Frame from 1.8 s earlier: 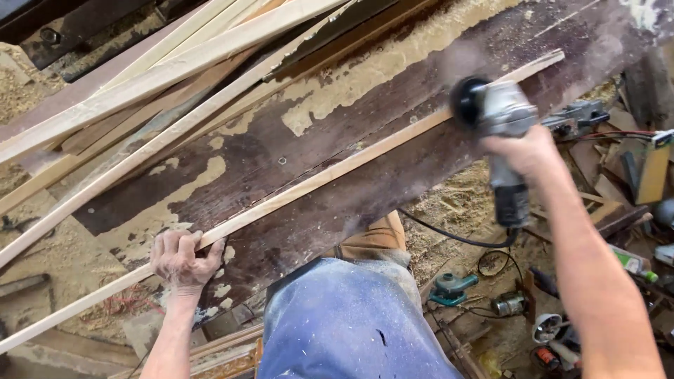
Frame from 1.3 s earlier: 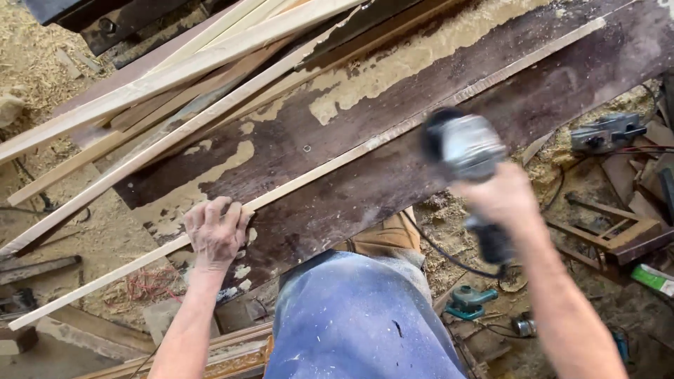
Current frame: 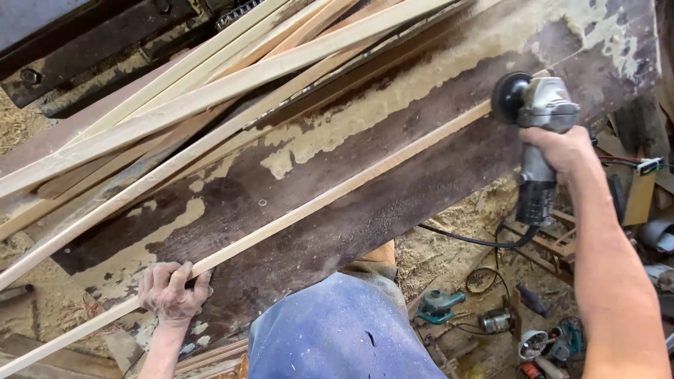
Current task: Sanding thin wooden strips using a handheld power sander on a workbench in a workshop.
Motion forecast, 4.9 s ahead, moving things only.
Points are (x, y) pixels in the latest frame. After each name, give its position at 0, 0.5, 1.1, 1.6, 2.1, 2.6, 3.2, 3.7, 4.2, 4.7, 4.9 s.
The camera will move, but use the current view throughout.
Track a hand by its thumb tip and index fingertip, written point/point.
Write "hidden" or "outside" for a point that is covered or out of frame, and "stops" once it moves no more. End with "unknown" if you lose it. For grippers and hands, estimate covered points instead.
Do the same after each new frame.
left hand: (206, 272)/(188, 268) (206, 273)/(190, 273) (204, 270)/(184, 271) (203, 276)/(187, 275) (207, 282)/(193, 280) (210, 271)/(190, 265) (209, 268)/(192, 266) (209, 267)/(193, 269) (205, 272)/(186, 271) (187, 286)/(176, 270) (193, 281)/(180, 267)
right hand: (523, 137)/(533, 135) (466, 183)/(471, 174) (280, 288)/(301, 260) (482, 174)/(492, 166) (473, 223)/(484, 215) (305, 283)/(330, 254) (491, 158)/(500, 150) (473, 171)/(481, 159) (281, 285)/(302, 255) (271, 311)/(298, 280) (332, 271)/(350, 248)

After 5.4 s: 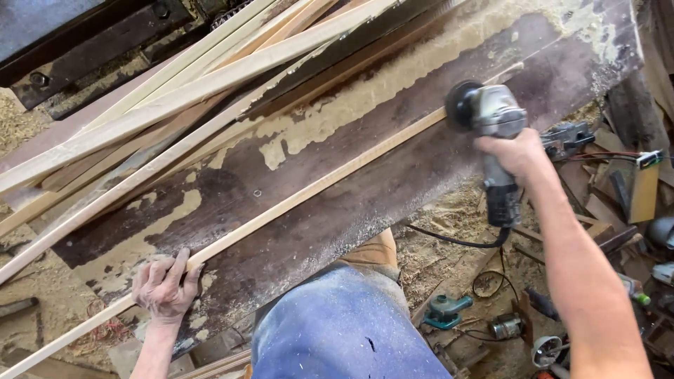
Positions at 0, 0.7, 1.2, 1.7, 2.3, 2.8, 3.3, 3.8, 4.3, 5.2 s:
left hand: (200, 264)/(187, 249) (197, 264)/(186, 253) (177, 273)/(169, 267) (174, 290)/(158, 293) (166, 291)/(161, 295) (173, 289)/(166, 289) (189, 292)/(190, 285) (193, 286)/(192, 279) (196, 283)/(196, 281) (191, 281)/(187, 284)
right hand: (476, 149)/(485, 143) (330, 234)/(352, 214) (257, 314)/(279, 282) (467, 178)/(479, 173) (276, 328)/(285, 298) (491, 178)/(503, 179) (297, 316)/(316, 283) (420, 204)/(434, 189) (392, 236)/(414, 215) (485, 139)/(496, 131)

